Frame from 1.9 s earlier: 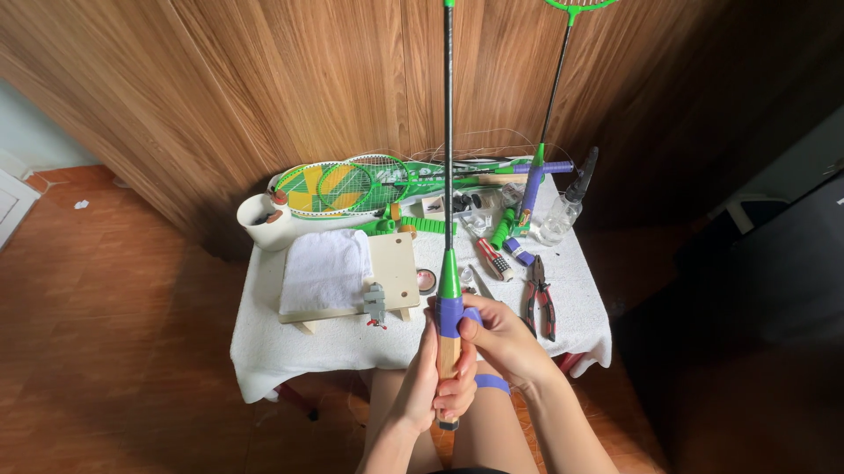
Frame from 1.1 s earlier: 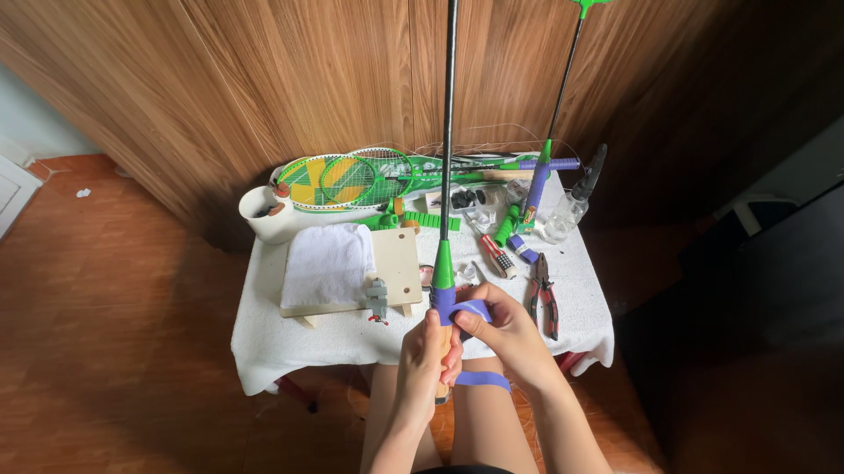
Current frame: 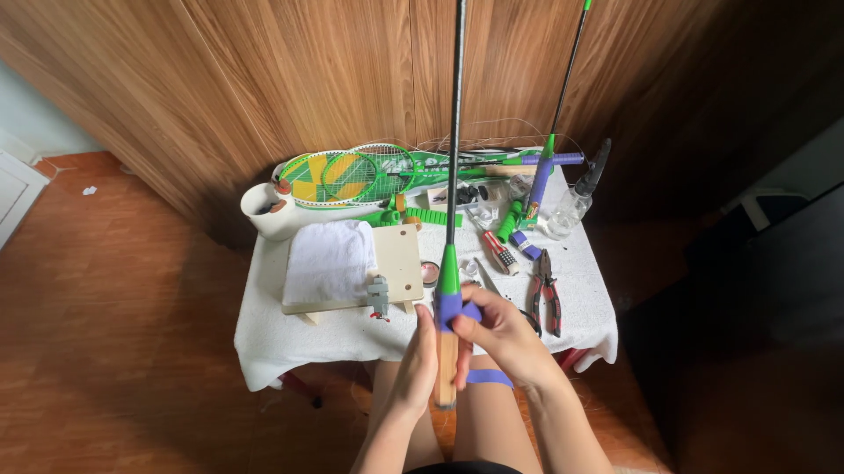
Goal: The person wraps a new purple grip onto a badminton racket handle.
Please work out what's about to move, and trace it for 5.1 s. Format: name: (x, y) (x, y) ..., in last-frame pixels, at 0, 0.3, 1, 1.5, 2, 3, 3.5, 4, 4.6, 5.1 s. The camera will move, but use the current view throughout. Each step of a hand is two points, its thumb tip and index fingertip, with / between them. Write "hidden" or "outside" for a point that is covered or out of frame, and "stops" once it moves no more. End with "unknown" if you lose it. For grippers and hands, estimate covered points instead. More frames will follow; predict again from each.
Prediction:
green badminton racket with black shaft: (450, 245) (444, 237) (449, 244) (448, 248) (457, 258) (452, 233) (476, 243) (462, 229) (416, 244) (416, 235)
purple grip tape: (458, 312) (454, 300) (457, 314) (456, 322) (460, 330) (463, 306) (473, 316) (475, 300) (458, 322) (452, 335)
left hand: (418, 311)/(466, 355) (430, 312)/(454, 346) (414, 313)/(454, 355) (416, 311)/(447, 378) (423, 315)/(448, 387) (442, 313)/(465, 348) (447, 322)/(470, 367) (440, 305)/(473, 317) (413, 245)/(432, 272) (412, 234)/(428, 268)
right hand: (456, 323)/(443, 312) (450, 312)/(448, 298) (471, 314)/(476, 315) (461, 326)/(471, 324) (467, 335)/(438, 319) (477, 308)/(482, 313) (484, 317)/(468, 309) (466, 316)/(465, 296) (447, 338)/(454, 316) (469, 333)/(480, 332)

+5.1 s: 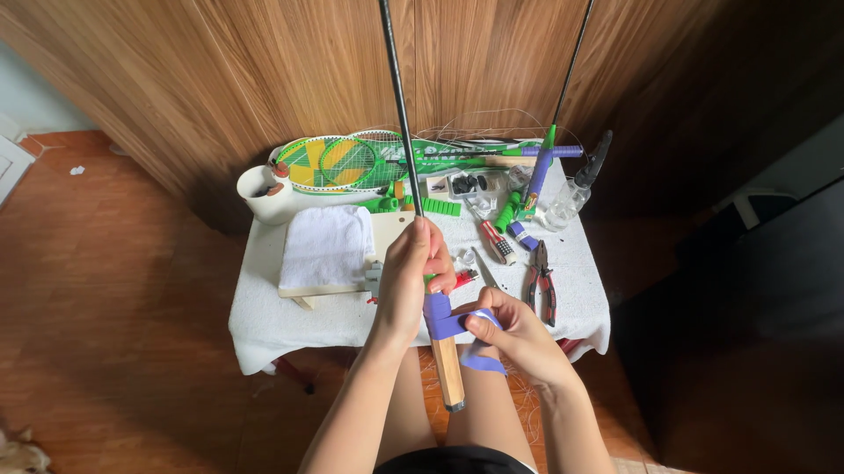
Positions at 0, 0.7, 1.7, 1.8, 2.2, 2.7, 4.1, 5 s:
purple grip tape: (452, 323) (453, 322) (454, 313) (455, 318) (454, 319) (458, 313) (457, 309) (462, 302)
left hand: (416, 219)/(430, 254) (416, 213)/(428, 251) (390, 192)/(410, 236) (391, 195)/(411, 241) (398, 194)/(412, 247) (409, 192)/(429, 229) (397, 188)/(420, 222) (408, 191)/(438, 217)
right hand: (470, 320)/(479, 320) (471, 318)/(458, 321) (473, 303)/(478, 313) (471, 305)/(478, 313) (470, 313)/(463, 312) (458, 319)/(469, 320) (466, 313)/(471, 313) (459, 314)/(469, 313)

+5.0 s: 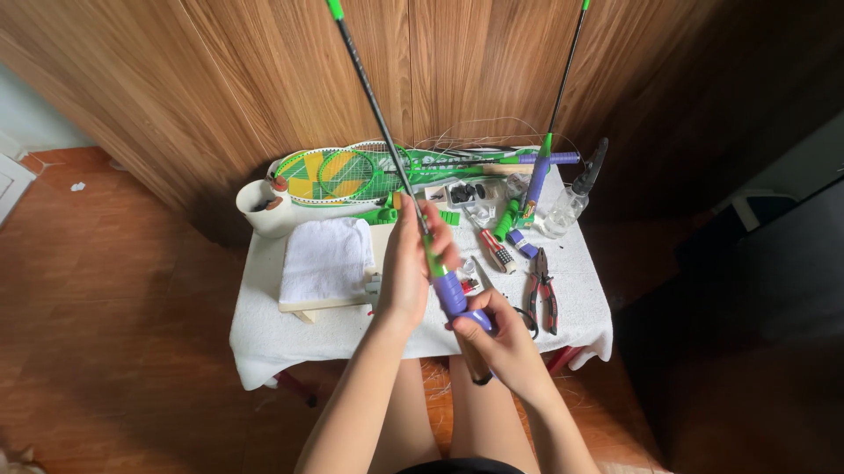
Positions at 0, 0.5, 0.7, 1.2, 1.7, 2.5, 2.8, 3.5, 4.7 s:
green badminton racket with black shaft: (423, 230) (408, 234) (409, 242) (414, 234) (403, 234) (416, 236) stops
purple grip tape: (460, 309) (450, 324) (452, 329) (456, 309) (452, 323) (461, 316) (460, 318) (455, 328) (456, 329)
left hand: (403, 199)/(434, 225) (381, 199)/(408, 232) (380, 205)/(405, 240) (383, 196)/(416, 231) (376, 193)/(400, 241) (381, 195)/(418, 241) (386, 199)/(419, 234) (385, 196)/(412, 242) (381, 193)/(411, 237)
right hand: (458, 321)/(468, 320) (474, 315)/(476, 323) (471, 315)/(474, 324) (461, 319)/(466, 319) (478, 318)/(481, 321) (476, 320)/(478, 321) (465, 327)/(473, 322) (472, 317)/(483, 324) (479, 318)/(484, 323)

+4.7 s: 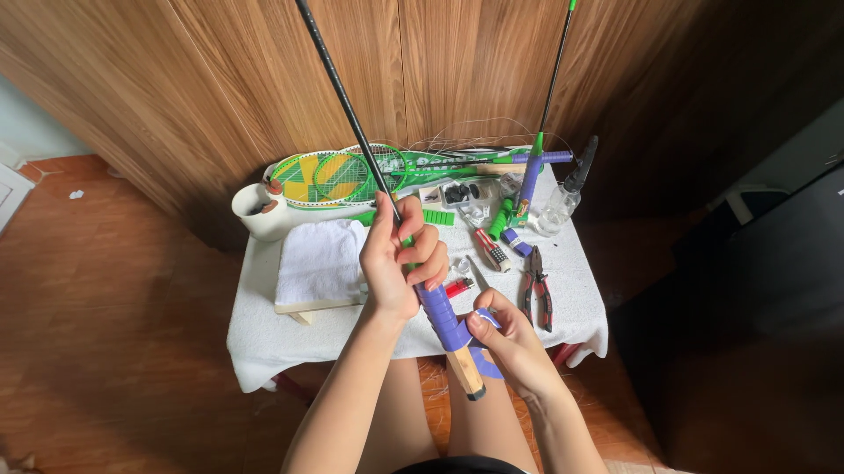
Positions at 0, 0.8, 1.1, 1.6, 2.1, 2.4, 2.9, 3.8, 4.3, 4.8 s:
green badminton racket with black shaft: (404, 232) (408, 225) (396, 228) (396, 228) (399, 222) (374, 230) (378, 245) (373, 229) (372, 232) (392, 220)
purple grip tape: (450, 327) (457, 309) (452, 316) (456, 322) (453, 307) (442, 314) (449, 321) (446, 316) (449, 326) (455, 309)
left hand: (372, 193)/(402, 236) (382, 193)/(413, 226) (367, 193)/(401, 230) (370, 193)/(391, 235) (362, 195)/(412, 209) (338, 203)/(384, 223) (336, 218)/(380, 242) (333, 196)/(373, 225) (336, 201)/(368, 235) (350, 190)/(408, 202)
right hand: (471, 315)/(477, 321) (460, 324)/(473, 321) (486, 309)/(495, 314) (478, 312)/(478, 314) (456, 326)/(470, 322) (463, 320)/(474, 320) (469, 315)/(472, 318) (488, 308)/(492, 318) (477, 310)/(482, 320) (476, 316)/(483, 319)

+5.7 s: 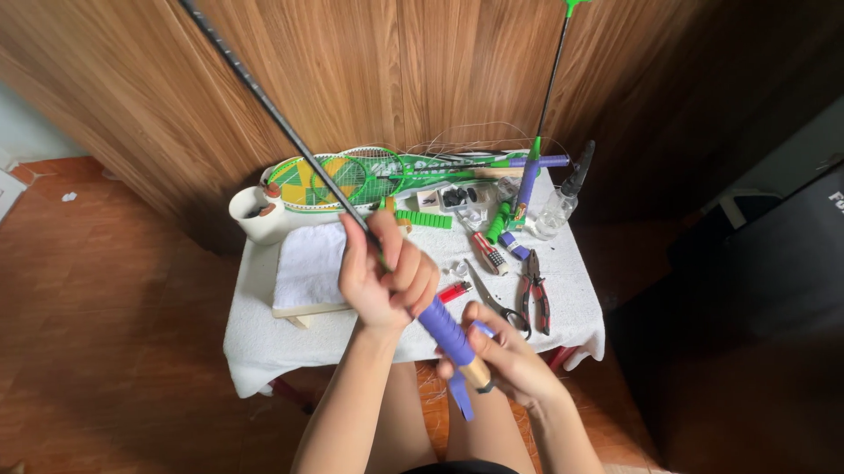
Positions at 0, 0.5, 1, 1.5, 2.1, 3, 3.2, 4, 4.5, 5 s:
green badminton racket with black shaft: (377, 248) (388, 235) (382, 234) (380, 237) (382, 228) (375, 242) (376, 225) (360, 226) (369, 231) (376, 226)
purple grip tape: (450, 334) (448, 317) (446, 328) (448, 335) (445, 316) (447, 328) (445, 316) (446, 319) (442, 325) (445, 308)
left hand: (340, 216)/(385, 254) (360, 209)/(397, 244) (353, 207)/(386, 246) (347, 204)/(376, 253) (357, 198)/(384, 232) (337, 212)/(371, 257) (344, 201)/(388, 227) (336, 195)/(366, 222) (349, 199)/(376, 232) (355, 205)/(380, 208)
right hand: (473, 331)/(465, 320) (458, 331)/(471, 331) (477, 315)/(479, 321) (472, 328)/(461, 331) (465, 326)/(478, 329) (474, 325)/(469, 320) (463, 328)/(473, 327) (480, 309)/(479, 319) (471, 325)/(467, 327) (466, 319)/(470, 321)

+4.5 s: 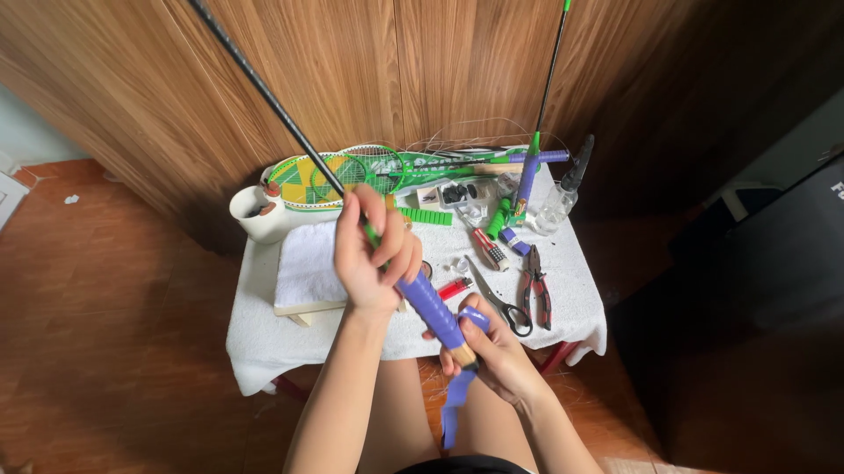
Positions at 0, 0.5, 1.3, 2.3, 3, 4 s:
left hand: (344, 195)/(373, 227) (351, 201)/(377, 203) (348, 209)/(386, 213) (354, 192)/(384, 206) (340, 202)/(372, 225) (351, 193)/(371, 224)
right hand: (469, 320)/(465, 322) (464, 314)/(468, 316) (466, 310)/(463, 315) (481, 308)/(479, 315) (463, 322)/(457, 324) (475, 310)/(469, 317)

